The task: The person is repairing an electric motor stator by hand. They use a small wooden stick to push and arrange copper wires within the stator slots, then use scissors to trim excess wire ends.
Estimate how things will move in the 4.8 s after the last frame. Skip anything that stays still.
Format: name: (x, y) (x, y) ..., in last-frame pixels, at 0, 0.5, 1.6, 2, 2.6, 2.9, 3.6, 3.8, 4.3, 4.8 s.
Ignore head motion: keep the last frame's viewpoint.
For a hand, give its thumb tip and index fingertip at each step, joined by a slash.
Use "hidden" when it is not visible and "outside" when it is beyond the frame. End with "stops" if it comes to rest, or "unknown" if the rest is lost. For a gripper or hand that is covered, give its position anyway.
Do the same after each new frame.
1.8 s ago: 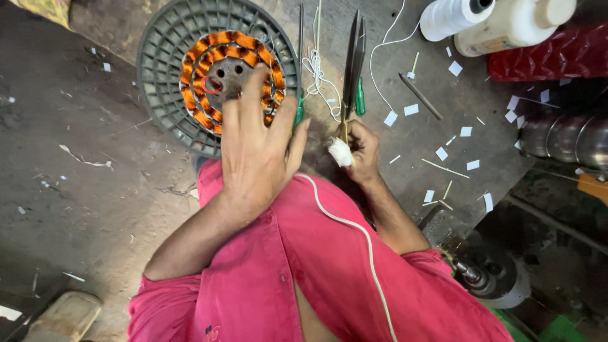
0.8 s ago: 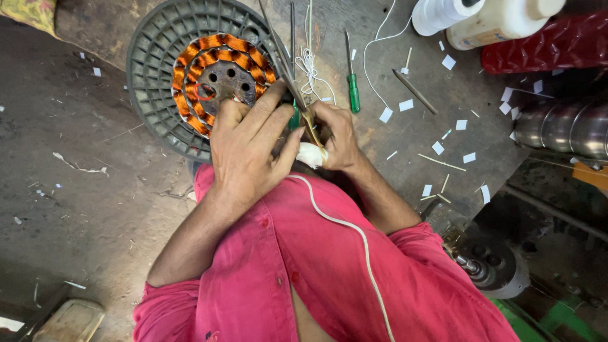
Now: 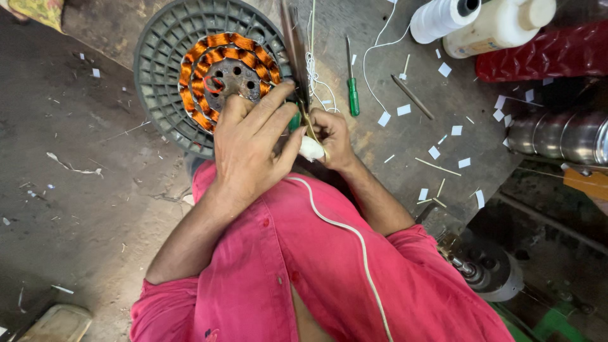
large scissors with brass handles: (303, 97) (368, 95) (367, 91) stops
motor stator with copper windings: (230, 84) (223, 99) (215, 142) (219, 162) (228, 163) (225, 166) (218, 170) (227, 155) (240, 134) (246, 124)
round grey ribbed plastic base: (216, 77) (216, 77) (234, 92) (249, 90) stops
left hand: (301, 129)/(293, 106) (258, 166)/(248, 149) (231, 210)/(161, 154) (242, 187)/(226, 164) (227, 171)/(221, 161) (223, 170)/(218, 160) (242, 196)/(227, 186) (256, 184)/(247, 174) (262, 163)/(257, 151) (259, 161)/(265, 144)
right hand: (296, 143)/(310, 134) (356, 132)/(375, 131) (299, 128)/(267, 90) (301, 179)/(297, 153) (276, 179)/(274, 161) (267, 195)/(263, 169) (259, 199)/(253, 162) (265, 194)/(261, 154) (279, 178)/(272, 143) (282, 182)/(274, 138)

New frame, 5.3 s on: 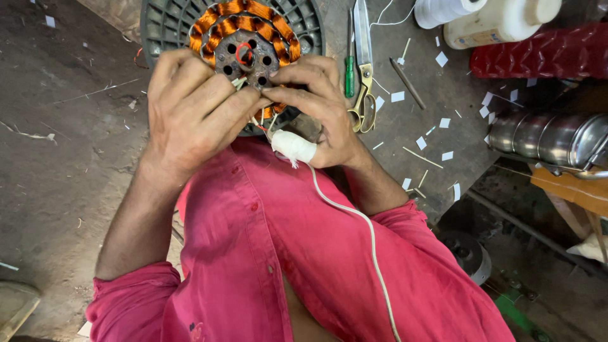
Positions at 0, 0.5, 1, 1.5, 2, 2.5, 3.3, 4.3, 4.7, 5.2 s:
motor stator with copper windings: (245, 57) (254, 52) (261, 44) (265, 47) (266, 53) (267, 55) (266, 49) stops
left hand: (265, 99)/(252, 92) (265, 101)/(264, 87) (275, 89)/(274, 75) (276, 88)/(280, 73) (248, 84)/(252, 75) (290, 116)/(274, 97) (267, 94)/(267, 83) (278, 90)/(264, 76) (282, 87)/(267, 73) (285, 86)/(267, 73)
right hand: (275, 143)/(269, 90) (291, 137)/(287, 90) (294, 126)/(290, 83) (295, 126)/(290, 83) (301, 126)/(297, 84) (300, 125)/(295, 87) (299, 120)/(294, 83) (302, 124)/(295, 94) (302, 121)/(294, 88) (300, 118)/(293, 86)

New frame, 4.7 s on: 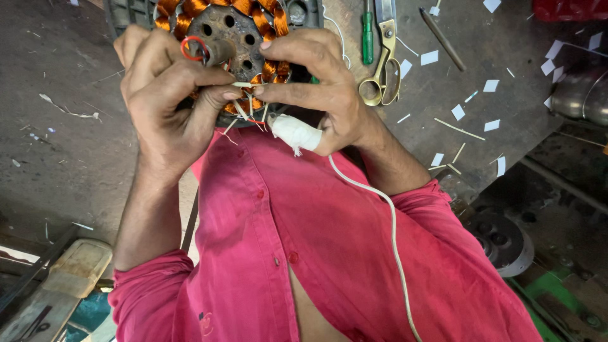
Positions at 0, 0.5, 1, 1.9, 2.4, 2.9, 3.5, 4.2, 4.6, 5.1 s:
motor stator with copper windings: (223, 42) (223, 42) (224, 42) (225, 42) (217, 57) (195, 79) (174, 78) (186, 71) (187, 68) (195, 65)
left hand: (247, 93)/(227, 78) (251, 91)/(228, 77) (253, 99)/(231, 74) (248, 103)/(230, 80) (226, 129)/(210, 113) (200, 141)/(192, 135) (183, 155)/(169, 140) (223, 152)/(202, 125) (214, 145)/(203, 129) (215, 135)/(210, 127)
right hand: (281, 125)/(263, 91) (279, 121)/(262, 88) (280, 124)/(263, 86) (284, 122)/(271, 81) (287, 132)/(271, 87) (229, 163)/(227, 125) (231, 164)/(217, 126) (241, 158)/(227, 113) stops

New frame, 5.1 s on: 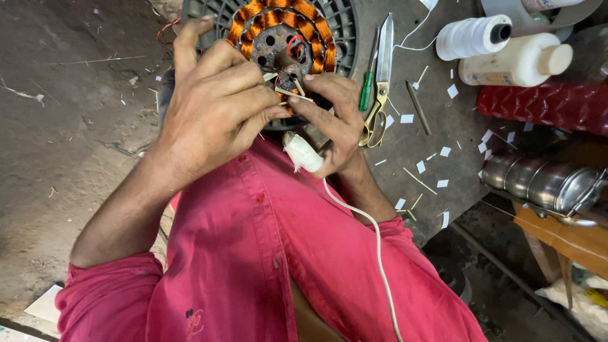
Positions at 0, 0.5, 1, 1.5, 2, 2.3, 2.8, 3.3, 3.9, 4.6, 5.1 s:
motor stator with copper windings: (282, 51) (282, 51) (286, 50) (290, 46) (290, 48) (294, 47) (297, 47) (295, 46) (301, 39) stops
left hand: (278, 114)/(275, 106) (275, 106)/(273, 101) (279, 104)/(272, 100) (286, 96)/(282, 93) (290, 98)/(281, 93) (268, 96)/(280, 78) (298, 105)/(286, 89) (283, 113)/(277, 95) (279, 78)/(279, 78) (278, 86)/(283, 85) (283, 89)/(285, 82)
right hand: (287, 144)/(294, 98) (286, 140)/(295, 96) (291, 136)/(299, 95) (295, 134)/(302, 92) (294, 135)/(301, 95) (299, 140)/(302, 98) (301, 136)/(304, 97) (302, 136)/(306, 93) (302, 137)/(304, 99) (302, 134)/(303, 96) (307, 134)/(307, 96)

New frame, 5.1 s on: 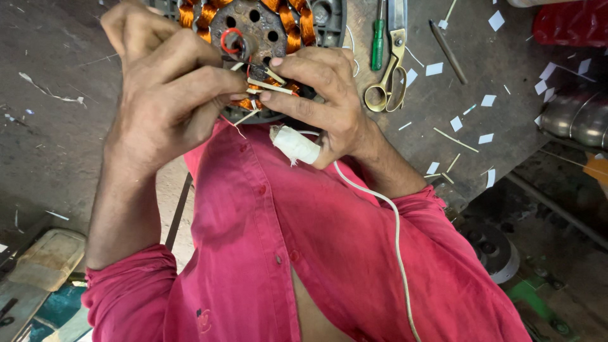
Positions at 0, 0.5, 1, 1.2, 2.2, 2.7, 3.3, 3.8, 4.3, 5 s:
motor stator with copper windings: (247, 35) (244, 39) (232, 56) (229, 52) (216, 55) (220, 53) (220, 51) (223, 53) (224, 53) (249, 48)
round grey ribbed plastic base: (238, 23) (238, 23) (245, 31) (237, 32) (222, 44) stops
left hand: (238, 96)/(237, 87) (238, 126)/(224, 76) (214, 122)/(175, 46) (236, 124)/(188, 77) (230, 130)/(222, 118) (227, 120)/(227, 111) (232, 125)/(227, 113) (227, 122)/(225, 113) (239, 138)/(222, 116) (273, 107)/(264, 97)
right hand: (281, 137)/(268, 98) (299, 149)/(282, 102) (301, 135)/(332, 78) (294, 131)/(330, 54) (258, 157)/(251, 116) (260, 155)/(254, 117) (259, 157)/(255, 117) (254, 161)/(255, 128) (261, 163)/(261, 130) (286, 144)/(280, 110)

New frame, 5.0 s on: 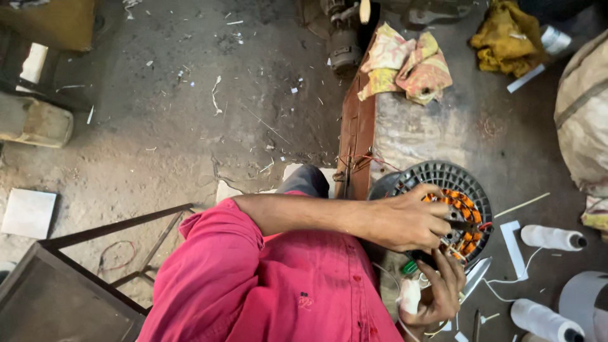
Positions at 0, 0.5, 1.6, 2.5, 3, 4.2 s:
motor stator with copper windings: (450, 225) (445, 228) (439, 222) (451, 221) (454, 218) (458, 215)
left hand: (425, 255)/(425, 246) (406, 246)/(418, 251) (397, 245)/(408, 246) (418, 233)/(424, 239) (426, 248)/(427, 237) (427, 238)/(427, 234)
right hand: (404, 278)/(421, 260) (377, 304)/(408, 272) (394, 297)/(411, 265) (400, 283)/(427, 257) (402, 279)/(428, 252) (404, 270)/(435, 248)

